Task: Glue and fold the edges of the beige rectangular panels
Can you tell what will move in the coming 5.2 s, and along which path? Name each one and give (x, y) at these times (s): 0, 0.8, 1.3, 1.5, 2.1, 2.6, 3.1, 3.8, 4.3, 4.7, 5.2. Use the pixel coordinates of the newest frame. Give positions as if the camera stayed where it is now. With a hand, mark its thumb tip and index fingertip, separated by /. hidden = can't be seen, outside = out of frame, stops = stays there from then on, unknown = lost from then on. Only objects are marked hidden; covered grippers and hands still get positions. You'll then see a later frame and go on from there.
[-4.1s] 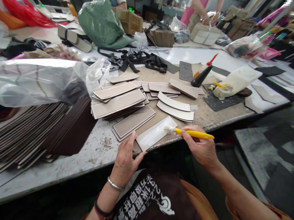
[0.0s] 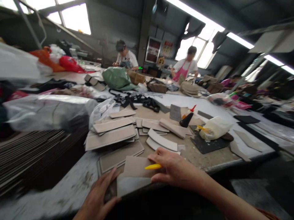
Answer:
yellow-handled glue brush: (157, 166) (144, 178) (143, 179) (144, 179) (164, 167) (168, 169) (167, 170) (165, 171) (165, 171) (168, 170) (171, 166)
beige rectangular panel: (140, 167) (132, 179) (131, 179) (132, 179) (140, 176) stops
left hand: (117, 191)/(118, 170) (119, 200)/(114, 166) (118, 199)/(115, 166) (118, 198)/(117, 170) (118, 197)/(122, 183) (119, 197)/(123, 181) (119, 196)/(123, 181) (119, 195)/(123, 179) (119, 196)/(122, 175) (118, 196)/(123, 183) (118, 196)/(124, 182)
right hand: (154, 181)/(148, 162) (144, 183)/(138, 171) (143, 182)/(137, 171) (143, 182)/(137, 170) (159, 174)/(155, 160) (163, 175)/(158, 162) (162, 174)/(157, 164) (162, 174)/(156, 164) (161, 173)/(156, 164) (163, 172)/(158, 163) (160, 168)/(164, 167)

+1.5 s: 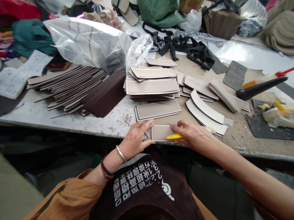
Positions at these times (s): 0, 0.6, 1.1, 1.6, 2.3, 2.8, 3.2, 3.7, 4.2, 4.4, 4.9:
yellow-handled glue brush: (177, 136) (206, 135) (207, 137) (204, 138) (203, 138) (203, 138) (206, 138) (217, 137) (212, 137) stops
beige rectangular panel: (167, 133) (176, 133) stops
left hand: (153, 141)/(155, 121) (153, 141)/(158, 132) (154, 141)/(159, 131) (154, 140)/(159, 131) (154, 140)/(159, 130) (154, 140)/(160, 127) (154, 140)/(159, 133) stops
right hand: (176, 138)/(171, 127) (196, 138)/(195, 124) (199, 140)/(196, 127) (198, 139)/(193, 128) (197, 139)/(193, 129) (197, 138)/(192, 128) (199, 137)/(194, 128) (201, 134)/(205, 135) (195, 136)/(201, 138) (195, 136)/(200, 137) (194, 134)/(202, 138)

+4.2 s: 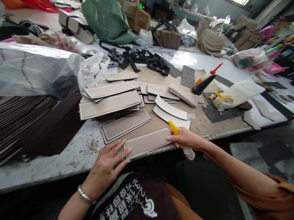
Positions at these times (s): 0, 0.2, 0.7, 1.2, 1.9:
left hand: (127, 159)/(131, 148) (127, 159)/(131, 149) (127, 159)/(131, 149) (126, 160)/(131, 150) (171, 162)/(162, 142)

